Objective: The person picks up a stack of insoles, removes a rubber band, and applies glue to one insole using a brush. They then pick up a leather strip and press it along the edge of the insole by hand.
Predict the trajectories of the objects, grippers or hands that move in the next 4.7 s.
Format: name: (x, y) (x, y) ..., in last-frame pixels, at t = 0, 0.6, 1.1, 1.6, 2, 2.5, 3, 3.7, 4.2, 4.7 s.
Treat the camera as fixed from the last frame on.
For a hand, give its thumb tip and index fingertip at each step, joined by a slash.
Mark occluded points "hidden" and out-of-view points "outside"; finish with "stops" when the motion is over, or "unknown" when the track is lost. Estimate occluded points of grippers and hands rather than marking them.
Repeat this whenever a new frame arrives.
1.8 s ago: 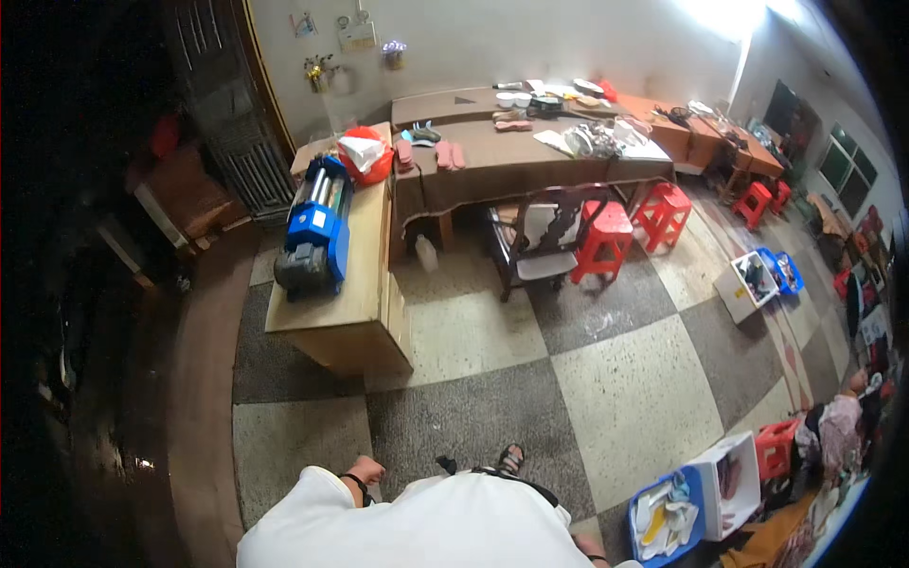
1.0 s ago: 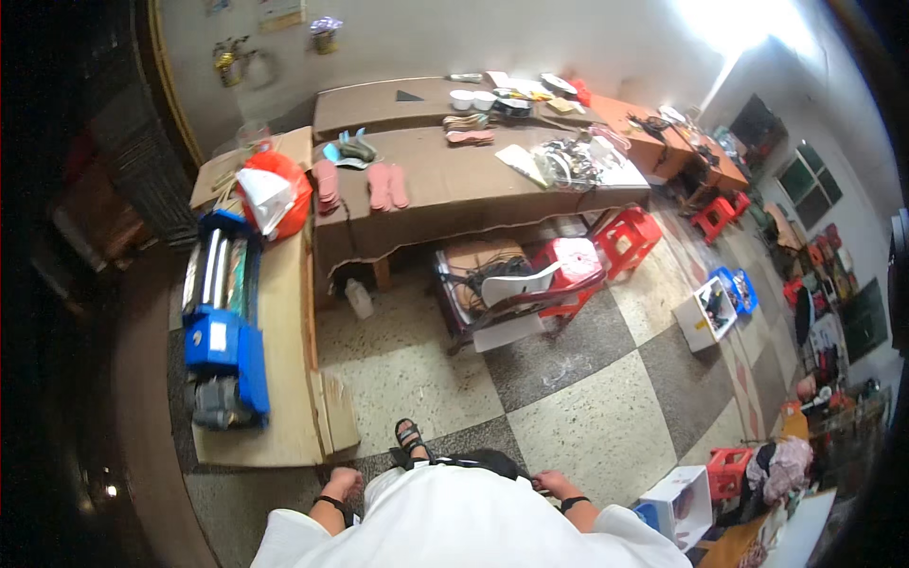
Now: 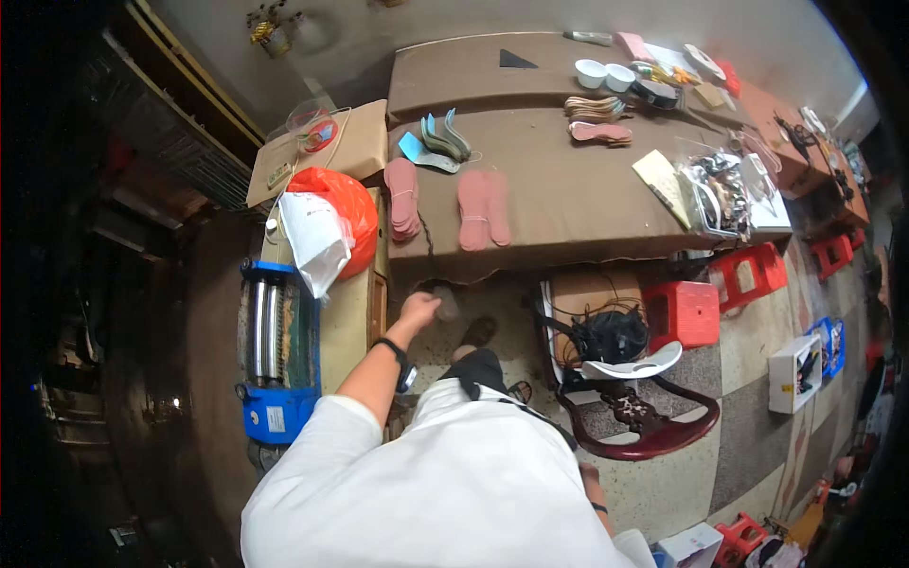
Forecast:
stack of pink insoles: (473, 210) (472, 200) (456, 203) (454, 197) (515, 201) (633, 253) (656, 407) outside outside outside
white rubber band: hidden hidden hidden (456, 205) (499, 222) (589, 261) (604, 386) (609, 562) outside hidden
left hand: (439, 298)/(436, 306) (484, 235)/(458, 229) (463, 228)/(461, 233) (450, 205)/(464, 217) (493, 210)/(514, 223) (582, 237)/(602, 289) (618, 351)/(615, 401) (620, 557)/(607, 558) outside outside
right hand: (574, 461)/(575, 464) (549, 479)/(539, 483) (534, 477)/(524, 481) (524, 462)/(514, 466) (520, 456)/(512, 457) (476, 463)/(468, 461) (479, 489)/(474, 489) (417, 490)/(415, 484) (455, 532)/(456, 525) (470, 537)/(468, 537)

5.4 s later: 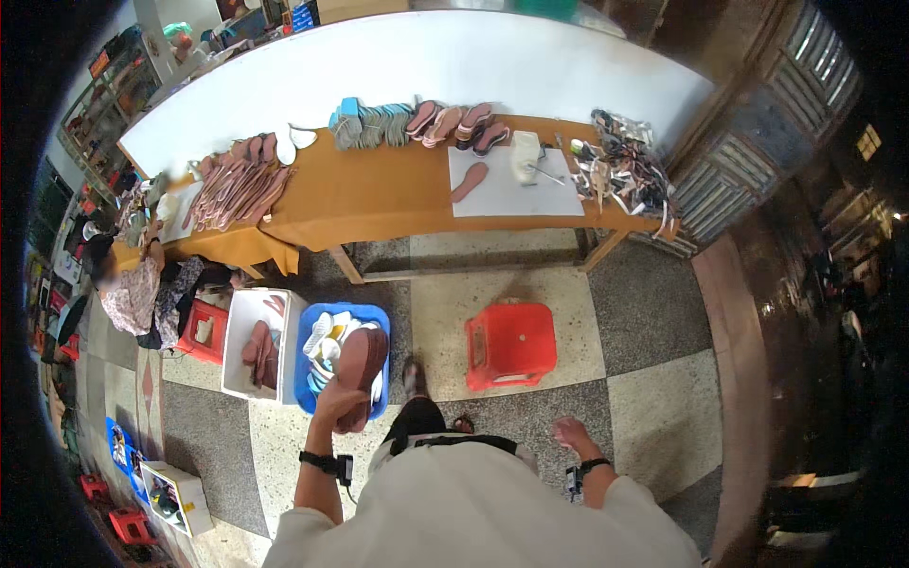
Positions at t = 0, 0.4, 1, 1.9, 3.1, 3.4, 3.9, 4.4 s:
stack of pink insoles: (359, 378) (362, 269) (386, 185) (388, 191) (384, 182) stops
left hand: (364, 397)/(352, 385) (366, 294)/(356, 291) (395, 199)/(379, 197) (381, 217)/(372, 213) (433, 221)/(424, 221) (454, 225)/(438, 220) (466, 227)/(451, 209) (457, 219)/(447, 205)
right hand: (552, 424)/(551, 426) (539, 441)/(536, 448) (529, 383)/(528, 389) (540, 337)/(539, 346) (584, 288)/(584, 291) (579, 247)/(577, 250) (566, 235)/(570, 233) (557, 224)/(561, 225)

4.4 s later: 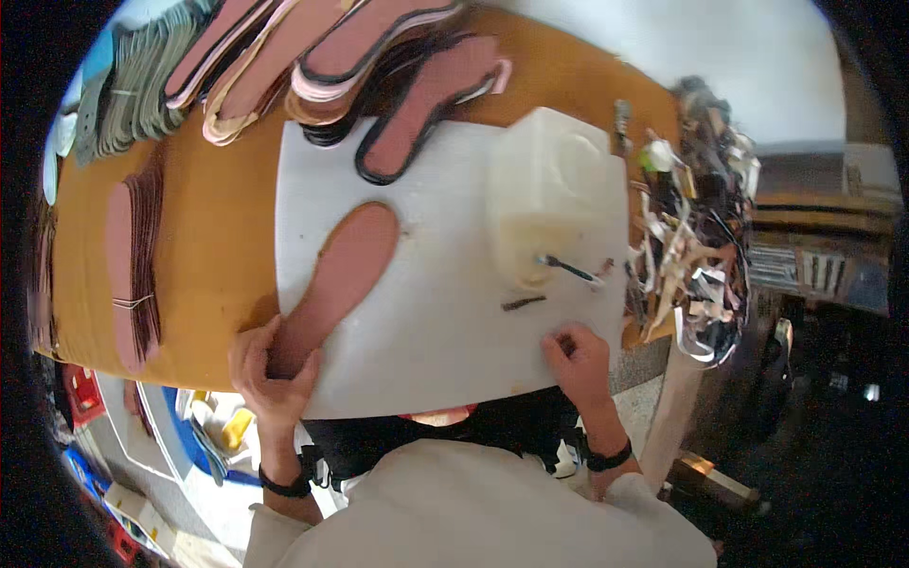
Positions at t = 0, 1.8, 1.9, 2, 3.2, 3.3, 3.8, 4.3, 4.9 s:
stack of pink insoles: (135, 263) (135, 263) (135, 263) (135, 263) (135, 263) (135, 263) (135, 263) (134, 252) (143, 224)
single pink insole: (335, 285) (488, 491) (489, 490) (492, 489) (488, 477) (461, 447) (224, 286) (235, 277) (235, 277)
white rubber band: (132, 301) (132, 301) (132, 301) (132, 301) (132, 301) (132, 301) (132, 301) (131, 295) (186, 371)
left hand: (307, 352)/(275, 321) (442, 501)/(449, 484) (441, 501)/(449, 482) (443, 495)/(453, 477) (409, 475)/(427, 460) (400, 466)/(395, 445) (245, 313)/(213, 306) (154, 290)/(120, 299) (165, 279)/(135, 274)
right hand: (548, 340)/(556, 341) (521, 437)/(516, 428) (522, 437)/(518, 427) (526, 443)/(521, 429) (499, 429)/(498, 415) (541, 390)/(536, 373) (555, 368)/(550, 361) (566, 334)/(561, 328) (551, 339)/(549, 330)

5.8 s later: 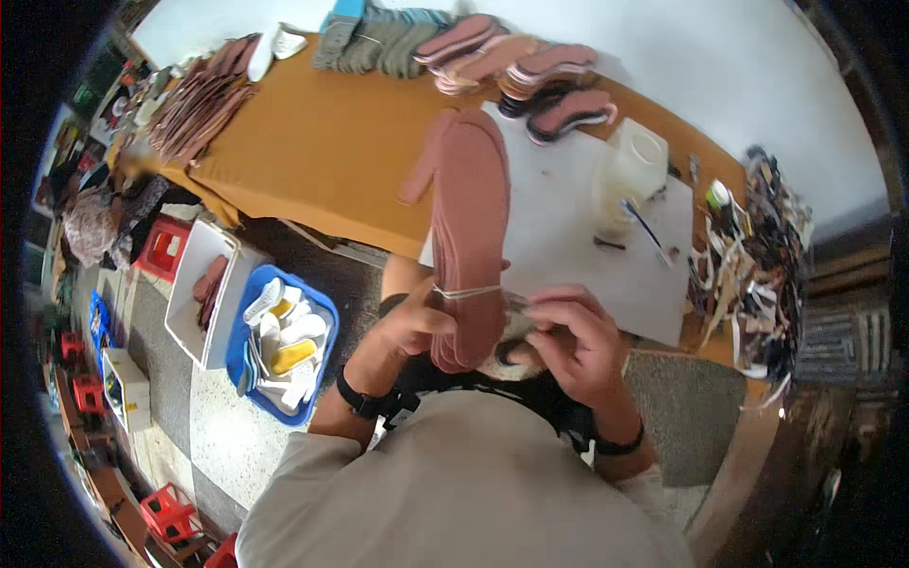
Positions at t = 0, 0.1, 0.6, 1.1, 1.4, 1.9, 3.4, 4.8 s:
stack of pink insoles: (470, 239) (508, 256) (516, 266) (501, 293) (489, 278) (452, 259) (427, 253) (409, 258)
white rubber band: (467, 291) (490, 315) (508, 319) (505, 333) (492, 331) (471, 333) hidden hidden
left hand: (451, 328)/(494, 262) (479, 351)/(515, 295) (486, 281)/(524, 290) (471, 306)/(516, 307) (479, 303)/(504, 265) (447, 277)/(469, 243) (410, 248)/(438, 234) (366, 248)/(424, 225)
right hand: (532, 332)/(535, 313) (524, 329)/(528, 315) (520, 327)/(531, 322) (505, 340)/(511, 328) (503, 344)/(512, 335) (496, 362)/(503, 361) (463, 373)/(462, 361) (471, 365)/(479, 360)

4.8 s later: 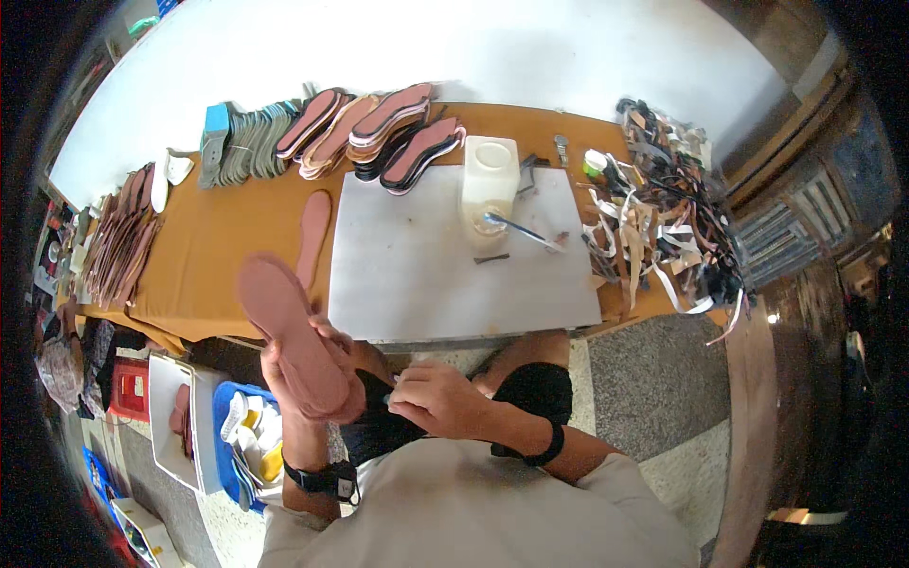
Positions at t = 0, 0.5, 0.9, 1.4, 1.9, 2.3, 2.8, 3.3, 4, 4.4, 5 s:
stack of pink insoles: (300, 338) (232, 267) (272, 246) (278, 246) (275, 250) (275, 250) (275, 250) (275, 250) (269, 247) (265, 241) (253, 243)
white rubber band: hidden hidden hidden hidden hidden (440, 371) (430, 358) (240, 252) (227, 253) stops
left hand: (267, 341)/(309, 305) (244, 273)/(236, 267) (279, 266)/(250, 248) (285, 265)/(243, 234) (444, 378)/(451, 349) (433, 372)/(434, 364) (426, 359)/(425, 339) (241, 254)/(232, 243) (291, 285)/(256, 263) (269, 281)/(247, 266) (273, 266)/(252, 258)
right hand: (392, 411)/(399, 405) (453, 390)/(458, 386) (473, 379)/(476, 374) (479, 363)/(483, 360) (448, 367)/(445, 369) (447, 374)/(443, 371) (448, 374)/(444, 367) (525, 332)/(523, 324) (549, 306)/(553, 301) (569, 282)/(574, 275) (560, 249)/(562, 241)

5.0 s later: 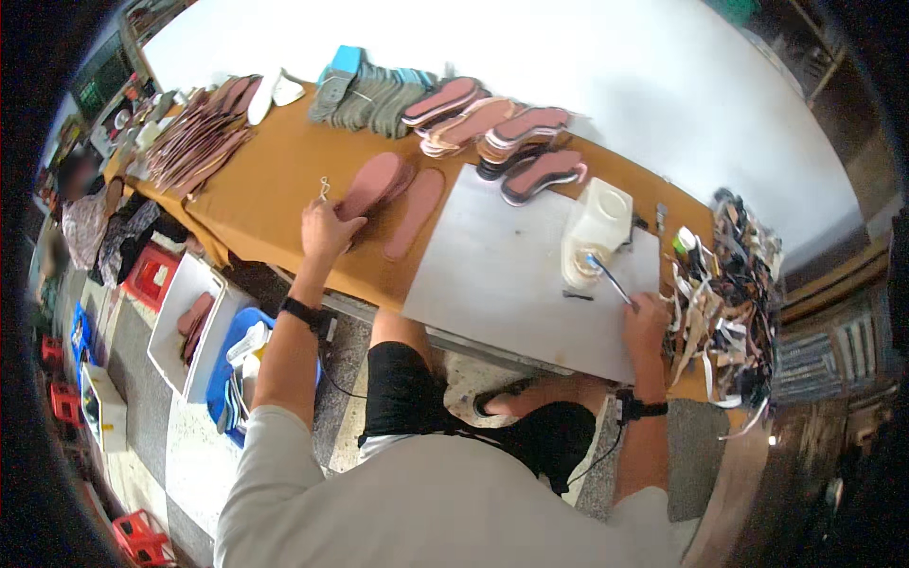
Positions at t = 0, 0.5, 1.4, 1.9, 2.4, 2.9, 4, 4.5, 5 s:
single pink insole: hidden (365, 187) (357, 184) (464, 262) (473, 269) (492, 280) (502, 290) (493, 289) (518, 309)
blue and white toothbrush: (612, 280) (615, 279) (610, 272) (611, 275) (617, 281) (616, 290) (612, 294) (604, 294) (610, 303)
left hand: (360, 221)/(341, 205) (355, 212)/(338, 201) (377, 234)/(376, 234) (487, 296)/(475, 268) (468, 255)/(475, 258) (476, 268)/(463, 249) (467, 275)/(463, 259) (456, 269)/(451, 252) (468, 295)/(463, 289)
right hand: (631, 307)/(635, 301) (638, 305)/(641, 299) (625, 290)/(629, 281) (632, 293)/(635, 285) (639, 306)/(642, 301) (637, 316)/(637, 316) (626, 323)/(628, 321) (615, 323)/(612, 321) (631, 349)/(627, 339)

